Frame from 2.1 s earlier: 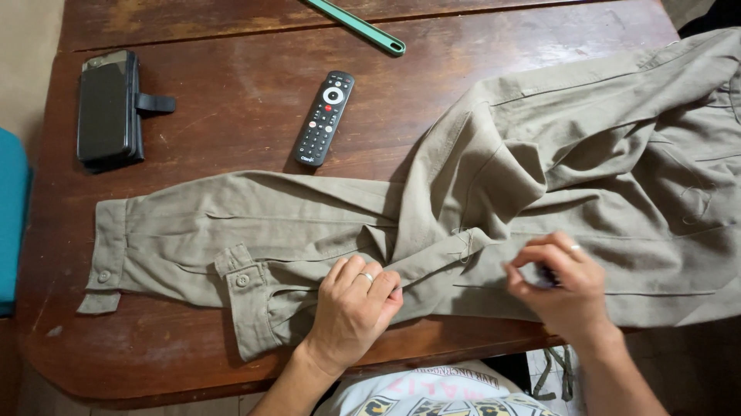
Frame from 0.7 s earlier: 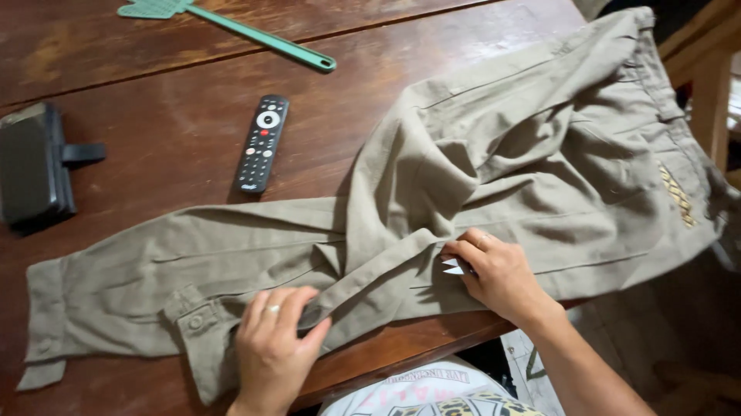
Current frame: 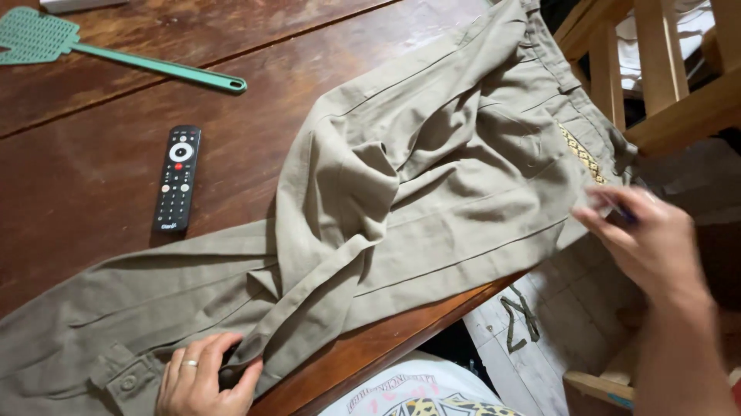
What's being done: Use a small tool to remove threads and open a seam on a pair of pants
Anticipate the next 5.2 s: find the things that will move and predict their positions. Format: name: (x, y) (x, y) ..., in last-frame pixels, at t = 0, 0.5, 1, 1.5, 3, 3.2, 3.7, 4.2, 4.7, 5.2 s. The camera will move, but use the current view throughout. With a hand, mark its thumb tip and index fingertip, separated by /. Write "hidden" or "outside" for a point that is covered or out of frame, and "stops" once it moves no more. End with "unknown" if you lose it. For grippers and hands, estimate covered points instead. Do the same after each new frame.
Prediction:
khaki pants: (347, 220) (352, 218) (350, 218) (352, 217) (348, 231) (349, 229) (343, 223) (362, 215) (364, 216) (353, 220)
blue-handled thread snips: (619, 209) (620, 170) (611, 219) hidden hidden (507, 248) (444, 202) (444, 197) (445, 195) (380, 311)
left hand: (248, 345)/(238, 335) (253, 355)/(238, 336) (252, 358)/(236, 335) (252, 349)/(240, 336) (265, 351)/(245, 335) (266, 351)/(237, 331) (250, 335)/(244, 336) (274, 316)/(285, 320) (267, 327)/(281, 323) (316, 300)/(320, 298)
right hand: (578, 219)/(590, 194) (578, 170)/(585, 176) (572, 229)/(578, 221) (645, 303)/(670, 271) unknown

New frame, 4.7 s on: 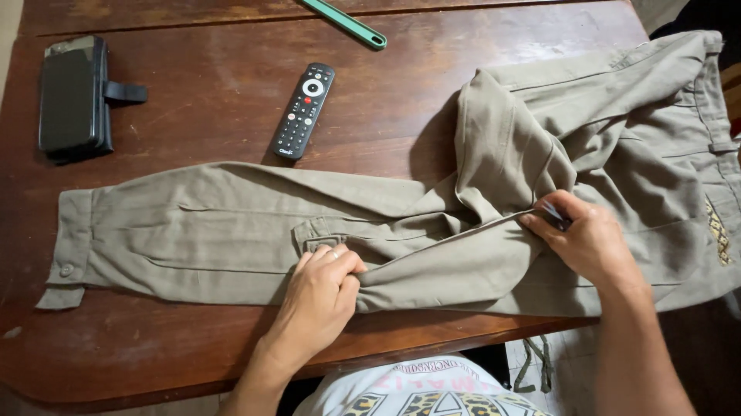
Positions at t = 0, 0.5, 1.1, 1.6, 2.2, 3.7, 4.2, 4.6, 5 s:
blue-handled thread snips: (553, 214) (475, 303) (453, 281) (455, 264) (465, 256) (412, 267) stops
left hand: (347, 277)/(359, 278) (402, 269)/(404, 269) (394, 268)/(403, 258) (394, 258)/(412, 251) (387, 258)/(405, 254) (378, 266)/(394, 269) (381, 268)/(395, 269) (391, 266)/(395, 271) (389, 261)/(395, 268)
right hand: (525, 221)/(543, 216) (473, 277)/(455, 283) (446, 259)/(445, 284) (448, 241)/(445, 267) (458, 225)/(454, 253) (402, 272)/(426, 294) stops

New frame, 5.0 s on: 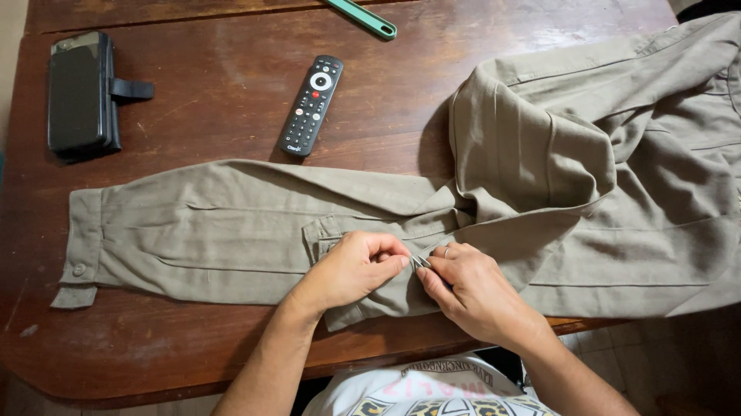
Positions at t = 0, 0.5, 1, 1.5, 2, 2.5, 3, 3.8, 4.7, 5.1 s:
blue-handled thread snips: (426, 267) (426, 268) (426, 269) (424, 267) (425, 266) (425, 268) (447, 266) (463, 254) (462, 252) (511, 267)
left hand: (402, 262)/(408, 269) (400, 262)/(411, 270) (401, 262)/(408, 270) (402, 262)/(409, 271) (405, 260)/(404, 272) (405, 256)/(390, 273) (406, 257)/(403, 274) (441, 248)/(448, 257) (440, 249)/(451, 256) (447, 278)/(448, 261)
right hand: (420, 273)/(442, 291) (421, 276)/(441, 290) (420, 275)/(441, 291) (419, 275)/(437, 288) (420, 273)/(440, 290) (420, 274)/(440, 289) (441, 258)/(456, 278) (459, 261)/(484, 280) (457, 259)/(476, 283) (504, 237)/(486, 248)

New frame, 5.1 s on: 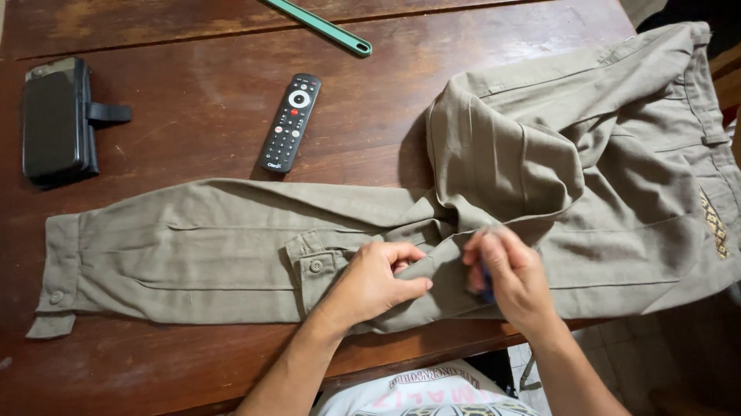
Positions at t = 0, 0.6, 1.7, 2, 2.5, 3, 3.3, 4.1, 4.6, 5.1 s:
khaki pants: (454, 211) (453, 210) (449, 213) (449, 212) (442, 217) (439, 218) stops
blue-handled thread snips: (486, 272) (460, 269) (507, 272) (450, 272) (455, 257) (442, 252) (443, 264) (371, 310) stops
left hand: (426, 286)/(428, 268) (425, 276)/(427, 263) (394, 313)/(388, 291) (387, 316)/(378, 297) (333, 312)/(345, 282) (332, 318)/(336, 292) (331, 323)/(329, 318) (330, 317)/(344, 311) (332, 316)/(346, 309) (328, 320)/(351, 301)
right hand: (478, 242)/(462, 254) (447, 272)/(444, 269) (470, 275)/(466, 245) (431, 276)/(423, 261) (431, 253)/(429, 254) (424, 254)/(427, 242) (428, 270)/(426, 251) (367, 318)/(392, 325) stops

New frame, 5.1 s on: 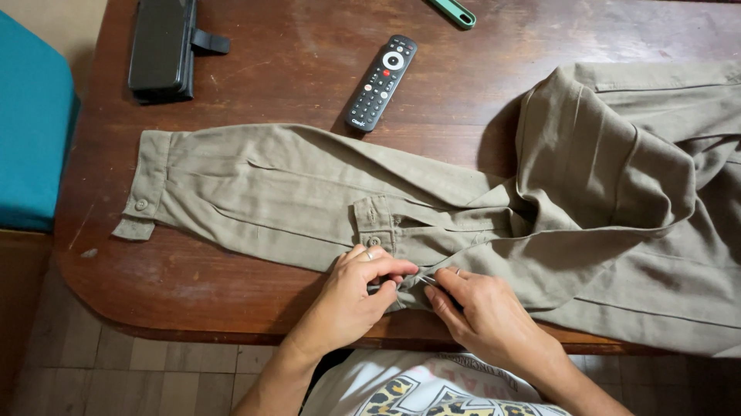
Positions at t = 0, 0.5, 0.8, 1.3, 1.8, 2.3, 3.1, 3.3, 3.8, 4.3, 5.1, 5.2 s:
khaki pants: (524, 206) (527, 204) (532, 204) (531, 204) (532, 203) (533, 202) (540, 203) stops
blue-handled thread snips: (435, 285) (486, 275) (478, 269) (471, 270) (472, 269) (529, 261) (549, 259) (574, 259) (546, 277) (573, 288) (543, 353) (552, 346)
left hand: (392, 282)/(417, 270) (438, 285)/(431, 256) (453, 261)/(451, 262) (450, 260)/(450, 263) (450, 260)/(450, 266) (469, 278)/(460, 262) (485, 264)/(486, 269) (484, 264)/(485, 269) (488, 284)/(484, 286) (465, 284)/(455, 300) (461, 284)/(466, 284) (464, 291)/(464, 286)
right hand: (431, 291)/(451, 303) (469, 281)/(497, 296) (475, 278)/(494, 293) (470, 277)/(486, 290) (471, 278)/(489, 293) (505, 262)/(520, 260) (523, 263)/(520, 262) (545, 258)/(539, 260) (513, 282)/(515, 262) (530, 286)/(530, 278) (523, 358)/(512, 369) (529, 345)/(509, 356)

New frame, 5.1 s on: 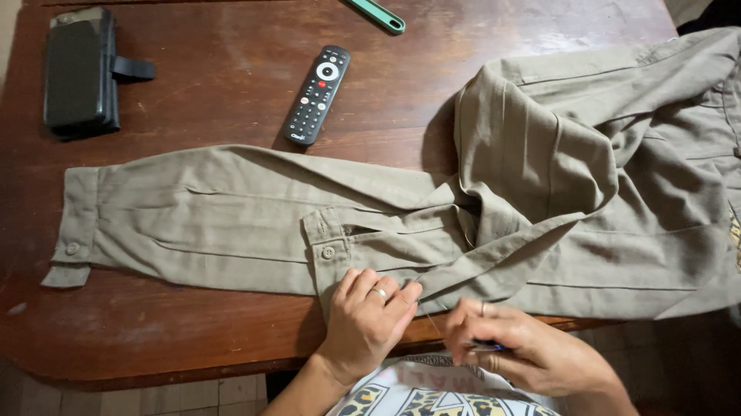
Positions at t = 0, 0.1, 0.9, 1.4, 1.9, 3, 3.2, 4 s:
khaki pants: (475, 200) (475, 200) (466, 202) stops
blue-handled thread snips: (486, 346) (491, 338) (433, 312) (460, 317) (410, 288) (442, 250) (440, 249) (446, 255)
left hand: (411, 287)/(414, 286) (413, 294)/(412, 289) (408, 289)/(401, 289) (396, 306)/(387, 298) (391, 297)/(370, 308) (357, 288)/(352, 298) (358, 293)/(351, 301) (366, 287)/(369, 286)
right hand: (467, 354)/(461, 365) (468, 341)/(454, 354) (418, 341)/(419, 344) (442, 322)/(427, 316) (385, 293)/(381, 308) (415, 241)/(414, 249) (413, 241)/(414, 250) (421, 242)/(413, 247)

